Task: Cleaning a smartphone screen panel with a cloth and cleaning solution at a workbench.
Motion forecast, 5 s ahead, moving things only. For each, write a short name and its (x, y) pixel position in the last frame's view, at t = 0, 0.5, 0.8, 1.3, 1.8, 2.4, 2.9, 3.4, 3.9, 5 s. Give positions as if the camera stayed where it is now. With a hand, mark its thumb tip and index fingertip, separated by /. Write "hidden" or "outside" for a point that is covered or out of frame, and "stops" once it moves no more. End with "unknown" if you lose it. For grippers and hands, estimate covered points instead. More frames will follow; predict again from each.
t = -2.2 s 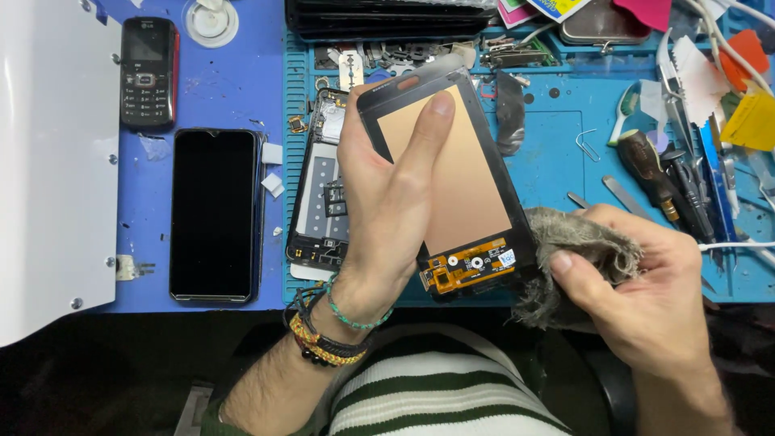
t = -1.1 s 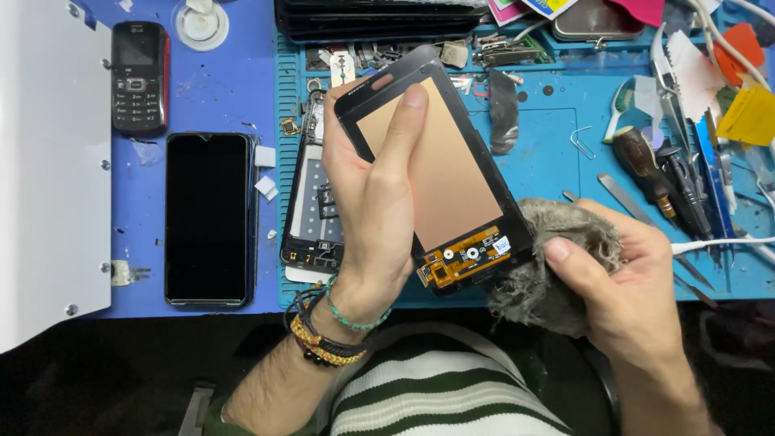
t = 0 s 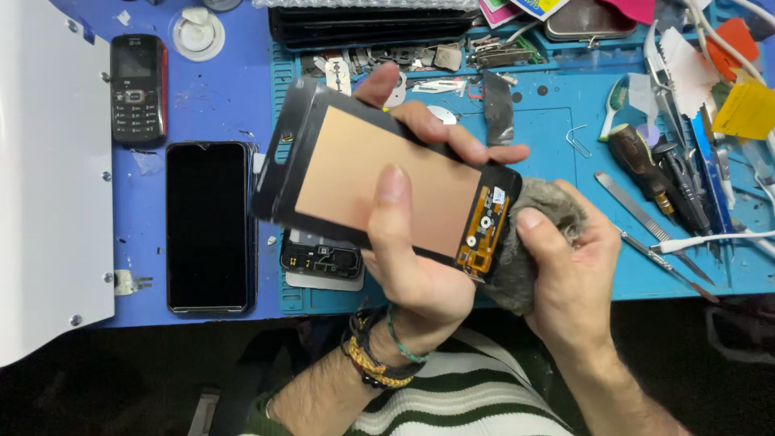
copper-backed smartphone screen panel: (387, 180) (387, 180) (394, 188) (388, 220) (370, 182) (391, 185) (392, 186) (390, 187) (373, 173) (367, 170)
frayed gray cloth: (533, 239) (546, 242) (540, 231) (526, 247) (547, 219) (534, 213) (529, 215) (512, 234) (521, 224) (496, 248)
left hand: (397, 179)/(391, 75) (371, 171)/(378, 70) (412, 188)/(408, 87) (437, 220)/(413, 109) (358, 163)/(359, 74) (405, 182)/(393, 82) (408, 182)/(394, 83) (406, 184)/(399, 87) (366, 169)/(362, 76) (377, 169)/(366, 80)
right hand: (533, 212)/(525, 200) (556, 213)/(547, 204) (536, 198)/(531, 192) (523, 211)/(511, 192) (568, 195)/(569, 187) (552, 215)/(523, 183) (532, 220)/(528, 198) (520, 200)/(501, 194) (547, 187)/(518, 183) (502, 222)/(492, 223)

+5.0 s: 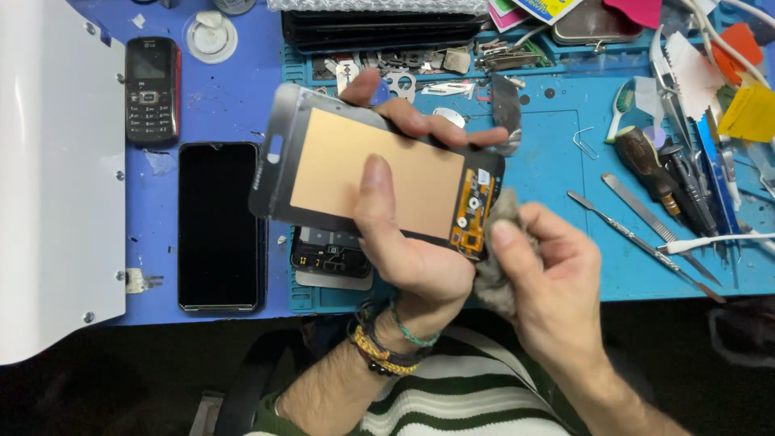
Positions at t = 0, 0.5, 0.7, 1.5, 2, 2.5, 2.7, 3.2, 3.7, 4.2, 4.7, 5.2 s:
copper-backed smartphone screen panel: (377, 173) (390, 180) (393, 184) (399, 189) (387, 182) (389, 183) (390, 184) (384, 183) (367, 172) (374, 180) (471, 224) (508, 308)
frayed gray cloth: (501, 252) (516, 219) (514, 233) (543, 169) (514, 235) (508, 256) (518, 227) (507, 255) (514, 237) (497, 245) (596, 206) (618, 225)
left hand: (388, 172)/(377, 85) (388, 171)/(383, 87) (393, 170)/(385, 90) (387, 177)/(390, 98) (388, 179)/(386, 88) (393, 179)/(388, 94) (389, 184)/(388, 90) (388, 179)/(383, 92) (345, 159)/(346, 80) (382, 154)/(360, 94) (396, 324)/(403, 204) (494, 246)/(566, 251)
right hand: (507, 226)/(497, 227) (515, 207)/(504, 209) (514, 211)/(509, 212) (569, 149)/(548, 153) (519, 213)/(508, 224) (514, 227)/(507, 231) (517, 222)/(507, 223) (511, 231)/(505, 236) (547, 211)/(529, 241) (500, 222)/(494, 229) (609, 185)/(592, 179) (601, 238)/(597, 236)

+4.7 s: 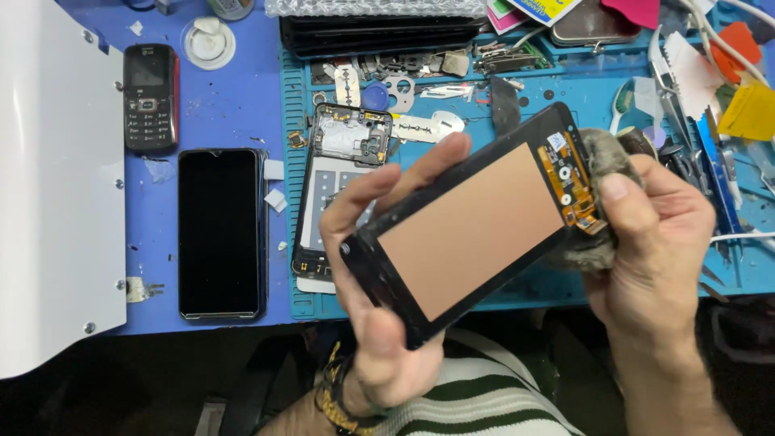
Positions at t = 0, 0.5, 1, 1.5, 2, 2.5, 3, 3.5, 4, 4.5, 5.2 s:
copper-backed smartphone screen panel: (470, 225) (508, 309) (516, 306) (505, 303) (497, 282) (513, 297) (521, 301) (486, 248) (500, 259) (511, 259) (467, 220)
frayed gray cloth: (596, 203) (619, 222) (643, 191) (592, 207) (616, 154) (604, 171) (603, 187) (575, 170) (582, 172) (591, 165) (560, 220)
left hand: (394, 328)/(401, 205) (493, 246)/(566, 250) (421, 182)/(582, 248) (471, 183)/(582, 312) (422, 176)/(579, 243) (442, 179)/(591, 298) (468, 193)/(598, 302) (432, 165)/(562, 191) (515, 210)/(514, 183) (516, 200)/(513, 185) (469, 170)/(468, 163)
right hand: (609, 183)/(592, 176) (601, 235)/(598, 234) (680, 172)/(667, 180) (587, 208)/(572, 211) (675, 132)/(646, 130) (652, 154)/(632, 168) (590, 194)/(591, 198) (615, 173)/(596, 171) (583, 179)/(580, 173) (576, 185)/(580, 190) (545, 226)/(549, 222)

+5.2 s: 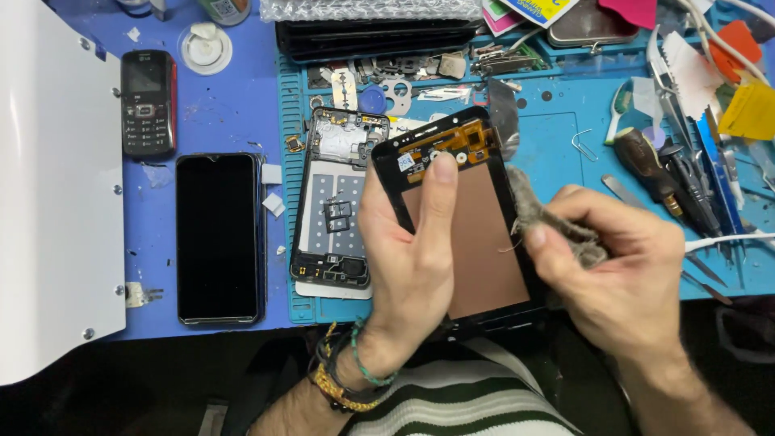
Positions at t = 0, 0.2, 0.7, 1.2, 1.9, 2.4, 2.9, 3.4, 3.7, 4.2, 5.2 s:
copper-backed smartphone screen panel: (459, 225) (473, 244) (434, 200) (465, 220) (494, 251) (466, 228) (451, 229) (474, 241) (461, 231) (496, 257) (432, 203)
frayed gray cloth: (552, 224) (553, 210) (544, 319) (553, 223) (568, 178) (545, 209) (537, 227) (546, 192) (541, 198) (562, 154) (538, 275)
left hand: (459, 177)/(459, 169) (464, 182)/(464, 176) (401, 139)/(417, 130) (449, 161)/(450, 151) (477, 185)/(477, 175) (463, 172)/(466, 154) (451, 173)/(453, 167) (460, 180)/(459, 168) (456, 170)/(455, 158) (476, 188)/(476, 176) (406, 145)/(411, 133)
right hand: (538, 230)/(542, 226) (535, 232)/(541, 235) (563, 292)/(562, 286) (542, 228)/(541, 228) (546, 196)/(540, 198) (534, 205)/(533, 211) (527, 225)/(527, 226) (528, 205)/(526, 212) (528, 212)/(527, 218) (538, 177)/(535, 179) (531, 266)/(527, 262)

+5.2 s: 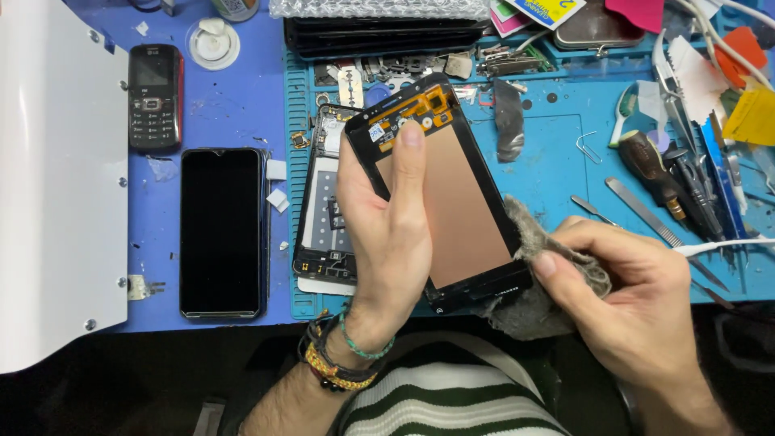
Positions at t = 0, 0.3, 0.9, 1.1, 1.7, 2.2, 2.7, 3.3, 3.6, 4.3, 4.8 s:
copper-backed smartphone screen panel: (440, 196) (408, 179) (457, 207) (430, 185) (459, 205) (440, 198) (464, 173) (469, 175) (457, 172) stops
frayed gray cloth: (544, 272) (530, 271) (559, 243) (554, 253) (560, 233) (553, 245) (563, 224) (569, 211) (556, 216) stops
left hand: (415, 137)/(420, 126) (378, 132)/(376, 104) (430, 147)/(427, 127) (411, 136)/(407, 121) (430, 148)/(427, 133) (420, 145)/(419, 131) (489, 182)/(485, 156) (486, 180)/(481, 157) (471, 176)/(463, 153) stops
right hand: (538, 263)/(533, 259) (516, 268)/(522, 270) (542, 243)/(543, 239) (537, 252)/(544, 249) (538, 248)/(543, 246) (534, 249)/(538, 249) (550, 217)/(548, 217) (547, 216)/(550, 221) (534, 222)/(537, 224) (536, 213)/(538, 220) (535, 211)/(535, 219)

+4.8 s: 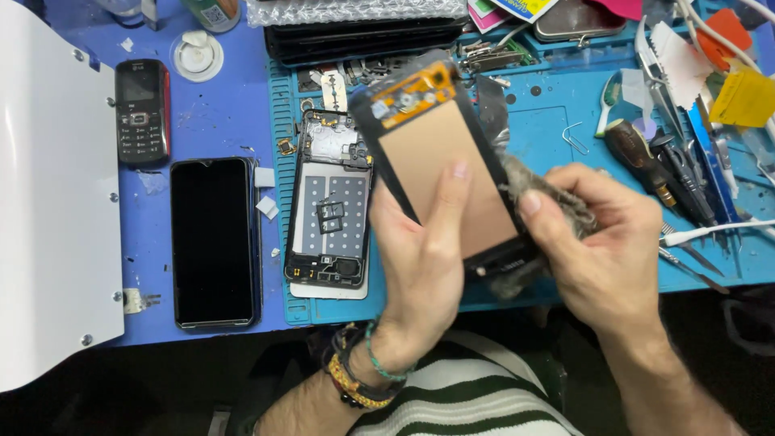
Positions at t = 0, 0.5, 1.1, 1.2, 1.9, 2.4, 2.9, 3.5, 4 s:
copper-backed smartphone screen panel: (443, 167) (410, 151) (460, 179) (438, 163) (450, 173) (459, 173) (460, 173) (421, 166) (425, 161)
frayed gray cloth: (544, 210) (522, 296) (564, 217) (553, 232) (546, 224) (554, 215) (553, 213) (524, 256) (530, 254)
left hand: (459, 174)/(453, 146) (417, 152)/(417, 131) (471, 179)/(460, 149) (454, 171)/(446, 146) (458, 176)/(447, 149) (470, 176)/(464, 148) (469, 178)/(465, 148) (441, 170)/(434, 141) (450, 169)/(442, 139)
right hand: (526, 205)/(526, 213) (540, 263)/(539, 262) (544, 218)/(546, 226) (539, 232)/(542, 242) (537, 222)/(534, 230) (545, 213)/(539, 219) (544, 218)/(544, 226) (531, 226)/(530, 237) (538, 225)/(538, 236)

